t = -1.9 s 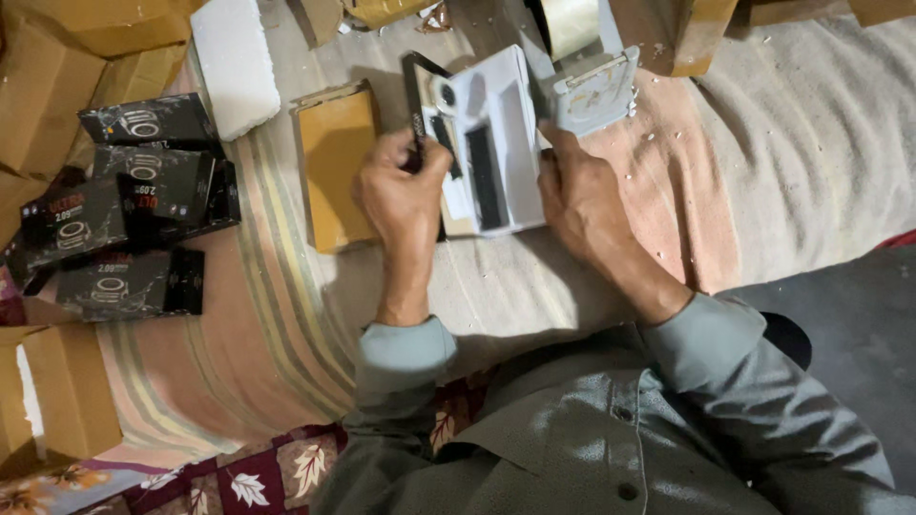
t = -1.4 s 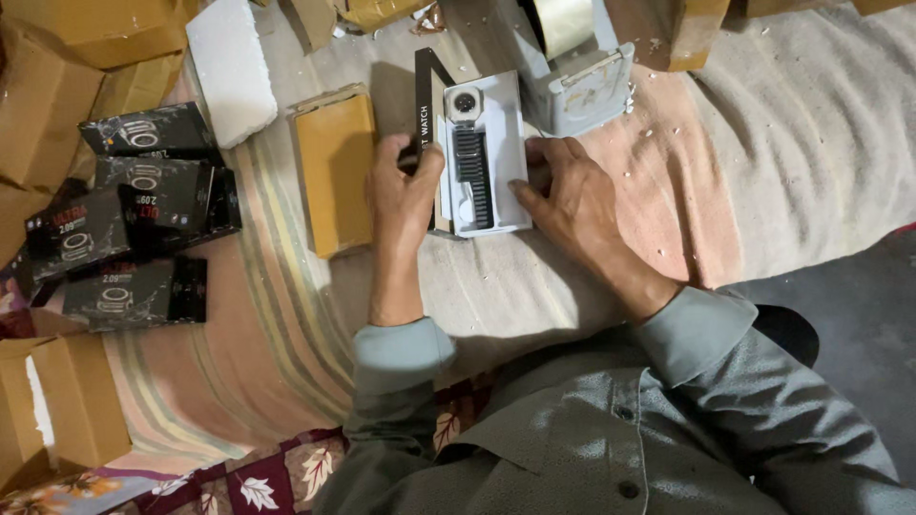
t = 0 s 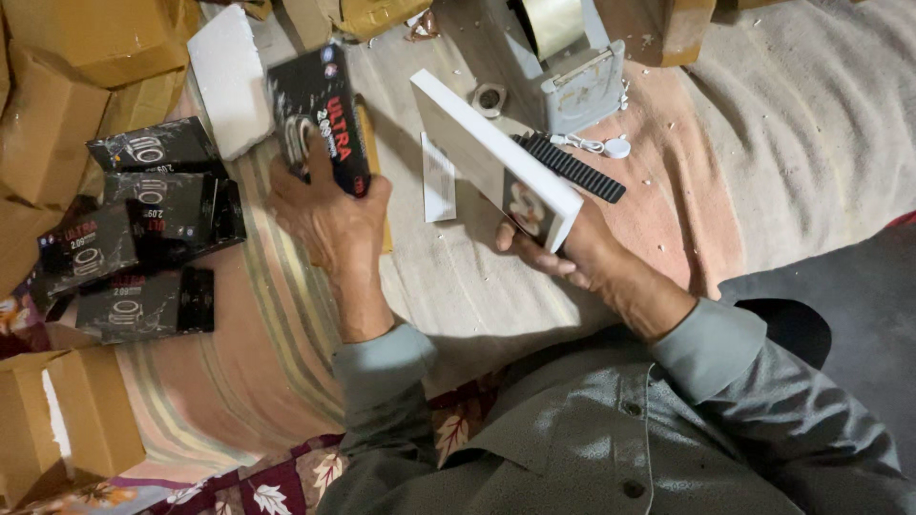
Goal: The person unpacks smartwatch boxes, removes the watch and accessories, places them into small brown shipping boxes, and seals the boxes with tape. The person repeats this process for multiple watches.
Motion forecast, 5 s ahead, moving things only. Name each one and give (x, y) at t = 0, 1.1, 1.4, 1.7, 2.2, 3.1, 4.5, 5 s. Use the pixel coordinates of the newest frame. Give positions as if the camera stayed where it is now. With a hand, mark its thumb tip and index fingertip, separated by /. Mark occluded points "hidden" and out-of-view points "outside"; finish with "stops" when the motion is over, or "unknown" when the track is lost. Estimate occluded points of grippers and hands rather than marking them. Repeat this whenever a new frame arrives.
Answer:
black ULTRA box lid: (318, 120) (314, 169) stops
white watch box tray: (494, 160) (402, 154) (412, 166) (431, 178) (429, 177) (436, 177) (446, 189) (428, 181)
smartwatch body: (490, 99) (470, 144) (465, 155) (492, 158) (484, 163) (509, 169) (388, 125) (375, 130)
left hand: (375, 181)/(314, 133) (368, 119)/(349, 78) (376, 134)/(365, 92) (395, 138)/(394, 112) (389, 136)/(391, 111) (393, 134)/(400, 110) (384, 111)/(402, 113) (368, 109)/(399, 110)
right hand: (535, 191)/(506, 215) (474, 130)/(470, 114) (483, 153)/(473, 125) (520, 151)/(502, 136) (514, 159)/(495, 143) (511, 181)/(506, 156) (389, 105)/(396, 92) (411, 147)/(405, 129)

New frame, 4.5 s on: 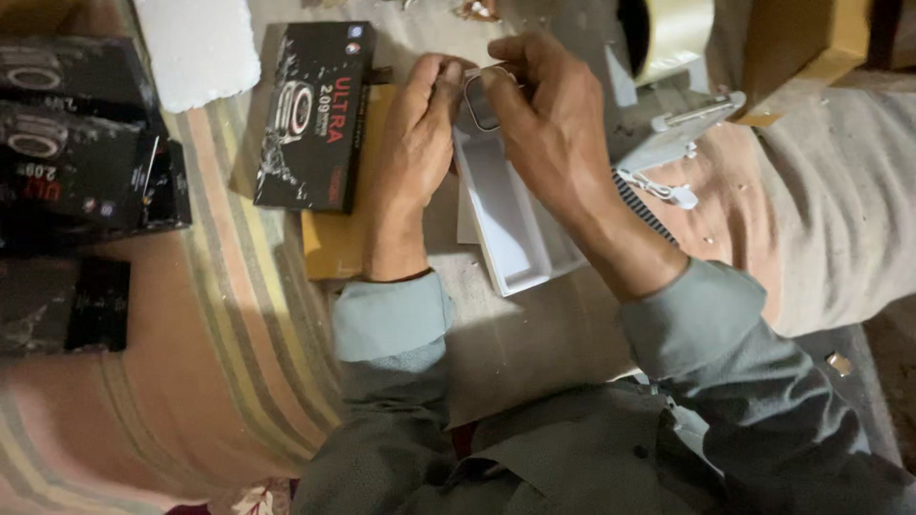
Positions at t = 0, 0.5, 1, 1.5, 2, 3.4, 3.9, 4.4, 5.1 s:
white watch box tray: (508, 193) (499, 183) (494, 189) (456, 159) (488, 172) (470, 171) (477, 175) (485, 188) (482, 175)
smartwatch body: (487, 100) (481, 109) (473, 112) (409, 96) (453, 106) (431, 101) (440, 108) (458, 121) (452, 109)
long black ribbed strap: (644, 212) (644, 212) (644, 212) (650, 216) (577, 209) (503, 177) (508, 185) (514, 204) (514, 189)
black strap with buckle: (637, 159) (637, 159) (637, 159) (637, 159) (637, 159) (615, 192) (601, 201) (562, 192) (556, 192)
left hand: (456, 64)/(468, 69) (445, 57)/(476, 68) (492, 85)/(481, 73) (410, 65)/(401, 59) (462, 75)/(449, 68) (406, 61)/(424, 61) (419, 65)/(435, 67) (446, 75)/(455, 76) (435, 69)/(449, 73)
right hand: (497, 71)/(499, 48) (513, 143)/(519, 119) (520, 155)/(517, 131) (647, 227)/(669, 212) (607, 209)/(611, 212) (637, 203)/(630, 211) (625, 223)/(616, 228) (607, 191)/(601, 195) (578, 225)/(570, 220)

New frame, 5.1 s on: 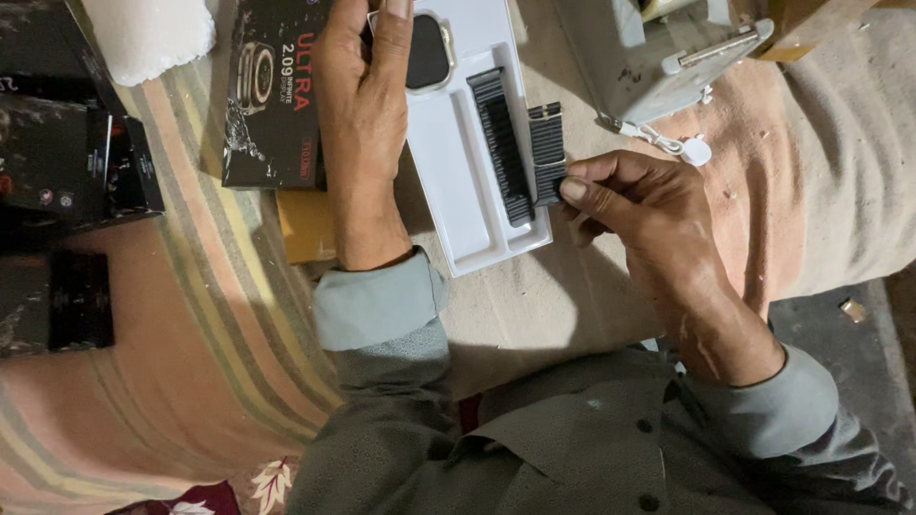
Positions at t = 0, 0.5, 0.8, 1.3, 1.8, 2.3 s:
white watch box tray: (464, 132) (463, 131) (467, 146) (468, 162) (434, 112) (437, 117)
smartwatch body: (425, 51) (425, 50) (440, 65) (444, 79) (365, 41) (368, 38)
long black ribbed strap: (501, 147) (501, 147) (502, 169) (491, 263) (487, 128) (488, 130)
black strap with buckle: (548, 153) (562, 149) (568, 172) (497, 204) (490, 130) (491, 136)
left hand: outside/(419, 4) outside/(416, 9) (425, 6)/(438, 2) (431, 18)/(447, 38) outside/(351, 19) outside/(348, 32)
right hand: (575, 189)/(565, 183) (593, 176)/(584, 170) (608, 136)/(603, 131) (497, 161)/(481, 155) (779, 171)/(784, 159) (619, 198)/(613, 188)

